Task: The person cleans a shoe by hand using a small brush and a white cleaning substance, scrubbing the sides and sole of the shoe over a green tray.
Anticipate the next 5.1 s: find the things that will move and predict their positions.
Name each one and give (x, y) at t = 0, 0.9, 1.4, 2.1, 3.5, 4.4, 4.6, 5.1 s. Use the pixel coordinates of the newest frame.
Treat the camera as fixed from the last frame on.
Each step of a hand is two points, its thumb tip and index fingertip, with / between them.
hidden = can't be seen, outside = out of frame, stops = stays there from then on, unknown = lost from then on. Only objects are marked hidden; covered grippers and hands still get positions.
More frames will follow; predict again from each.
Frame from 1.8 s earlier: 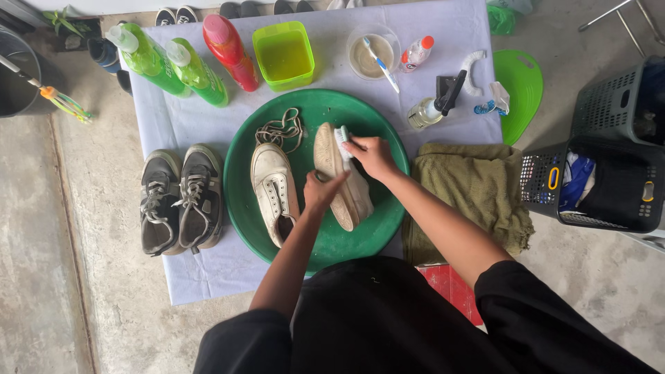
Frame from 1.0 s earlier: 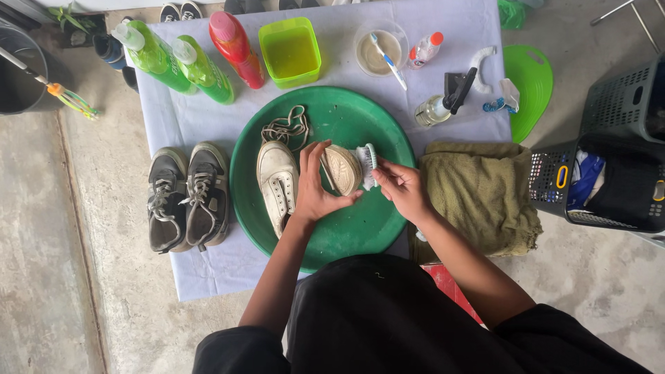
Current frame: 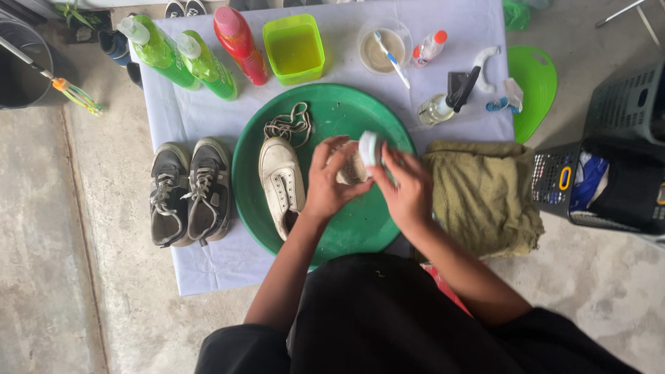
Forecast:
mint long-handled scrub brush: (380, 164) (376, 173) (383, 177) (378, 178) (396, 144) (392, 170) (379, 162) (372, 157)
left hand: (368, 177)/(353, 139) (364, 178)/(346, 137) (368, 187)/(354, 149) (358, 182)/(342, 140) (363, 195)/(360, 149) (346, 169)/(348, 145) (349, 157)/(345, 131) (341, 154)/(341, 135)
right hand: (365, 164)/(376, 140) (365, 168)/(377, 142) (369, 175)/(378, 150) (364, 172)/(372, 149) (380, 137)/(389, 116) (377, 168)/(387, 144) (364, 167)/(375, 142) (359, 152)/(366, 132)

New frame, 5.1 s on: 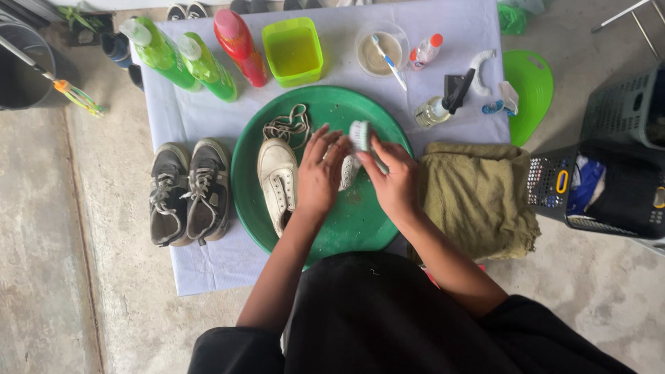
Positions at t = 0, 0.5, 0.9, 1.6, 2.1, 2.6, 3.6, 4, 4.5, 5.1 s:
white sneaker: (346, 163) (347, 159) (346, 161) (342, 160) (344, 161) (340, 160) (352, 173) (362, 164) (356, 172) (354, 180)
mint long-handled scrub brush: (376, 158) (383, 157) (381, 162) (376, 170) (378, 171) (376, 170) (388, 193) (388, 196) (402, 174) (403, 172)
left hand: (346, 154)/(347, 135) (344, 157)/(341, 137) (344, 160)/(341, 140) (337, 159)/(331, 141) (339, 162)/(335, 146) (340, 162)/(329, 144) (340, 209)/(325, 200) (347, 195)/(338, 189) (355, 203)/(351, 181) (353, 205)/(349, 182)
right hand: (364, 152)/(372, 133) (368, 146)/(376, 128) (369, 154)/(375, 138) (365, 164)/(370, 149) (367, 163)/(370, 150) (364, 167)/(368, 153) (361, 182)/(366, 164) (352, 195)/(350, 174) (363, 168)/(362, 149) (364, 170)/(361, 152)

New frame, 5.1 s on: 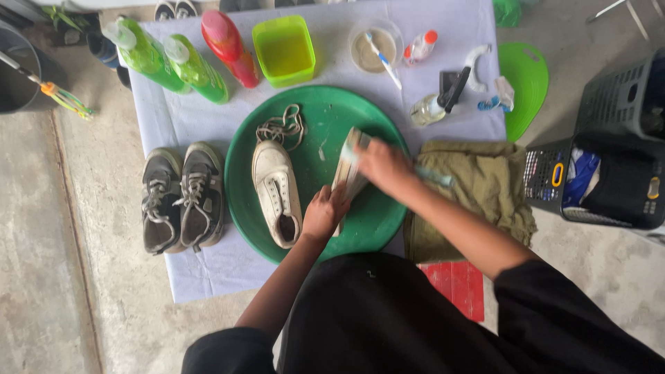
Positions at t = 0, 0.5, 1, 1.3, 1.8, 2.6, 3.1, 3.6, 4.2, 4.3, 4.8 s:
mint long-handled scrub brush: (397, 167) (391, 183) (391, 163) (390, 180) (386, 164) (391, 166) (390, 154) (390, 159) (391, 152) (389, 169) (389, 165)
right hand: (358, 167)/(354, 148) (352, 178)/(347, 160) (353, 153)/(361, 154) (349, 178)/(346, 161) (353, 158)/(356, 148) (354, 166)/(353, 147) (356, 142)/(358, 127) (356, 145)/(362, 133) (357, 143)/(359, 125) (351, 161)/(351, 141) (356, 158)/(358, 141)

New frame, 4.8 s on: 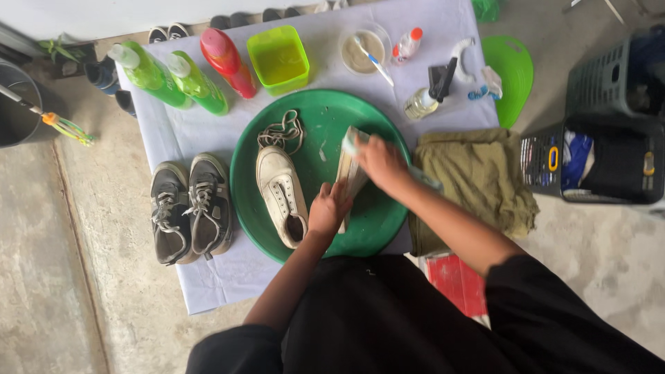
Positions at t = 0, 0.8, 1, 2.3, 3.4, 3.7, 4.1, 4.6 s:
white sneaker: (350, 176) (352, 173) (350, 174) (347, 200) (347, 158) stops
mint long-handled scrub brush: (390, 165) (391, 148) (390, 173) (394, 190) (404, 184) (410, 169) (413, 178) (420, 193)
left hand: (352, 203)/(345, 186) (354, 207)/(348, 190) (352, 203)/(345, 187) (365, 176)/(354, 153) (363, 173)/(343, 133) (365, 168)/(343, 135) (366, 166)/(343, 132) (365, 172)/(345, 138)
right hand: (357, 161)/(357, 145) (357, 148)/(357, 131) (353, 175)/(349, 157) (382, 161)/(376, 162) (374, 172)/(372, 144) (365, 159)/(365, 132) (367, 161)/(368, 136) (375, 172)/(376, 145)

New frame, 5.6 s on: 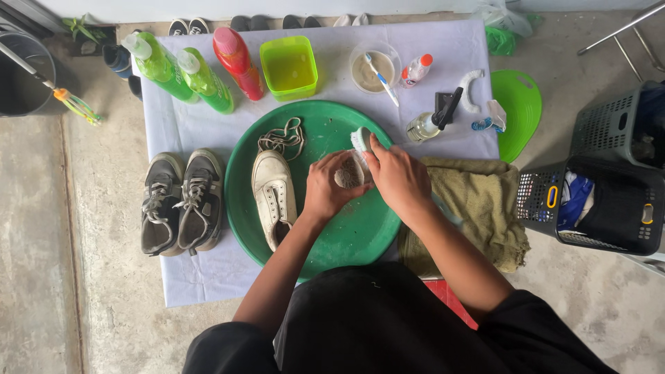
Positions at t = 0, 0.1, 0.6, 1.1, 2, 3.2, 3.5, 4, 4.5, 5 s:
white sneaker: (349, 172) (345, 170) (356, 177) (320, 165) (320, 167) (311, 185) (311, 194) (341, 174) (338, 175) (335, 173)
mint long-handled scrub brush: (400, 175) (405, 195) (385, 146) (359, 165) (370, 170) (353, 170) (357, 178) (385, 194) (377, 171) (368, 171)
left hand: (368, 188)/(350, 151) (364, 182)/(347, 145) (355, 193)/(362, 151) (328, 158)/(313, 130) (324, 162)/(299, 141) (329, 174)/(296, 161) (299, 187)/(300, 191) (350, 201)/(317, 172) (342, 186)/(311, 171) (345, 186)/(310, 170)
right hand: (366, 158)/(374, 137) (370, 174)/(376, 151) (375, 142)/(377, 132) (348, 168)/(353, 144) (356, 169)/(362, 154) (347, 178)/(349, 158) (346, 182)/(349, 163) (359, 186)/(356, 165) (342, 172)/(335, 152) (335, 169)/(330, 148)

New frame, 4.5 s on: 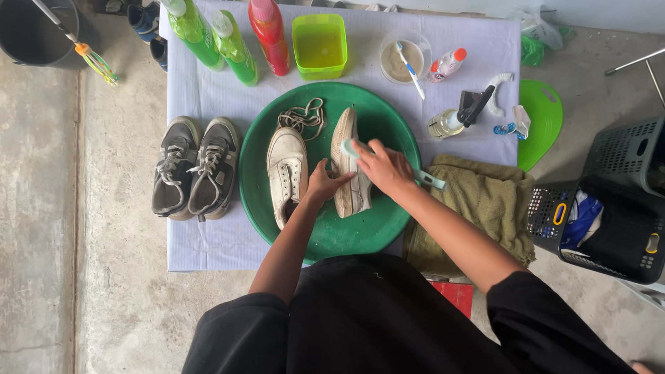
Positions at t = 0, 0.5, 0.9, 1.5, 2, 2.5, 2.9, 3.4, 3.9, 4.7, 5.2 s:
mint long-handled scrub brush: (393, 166) (383, 165) (379, 170) (373, 150) (374, 159) (374, 181) (378, 179) (382, 190) (384, 190) (381, 175) (402, 163)
right hand: (357, 163)/(353, 141) (350, 158)/(348, 137) (350, 161)/(351, 139) (351, 132)/(357, 114) (356, 147)/(360, 128) (364, 179)/(366, 159) (376, 180)/(382, 157) (386, 206)/(385, 186) (382, 203)/(383, 190) (381, 191)/(374, 172) (391, 165)/(389, 166)

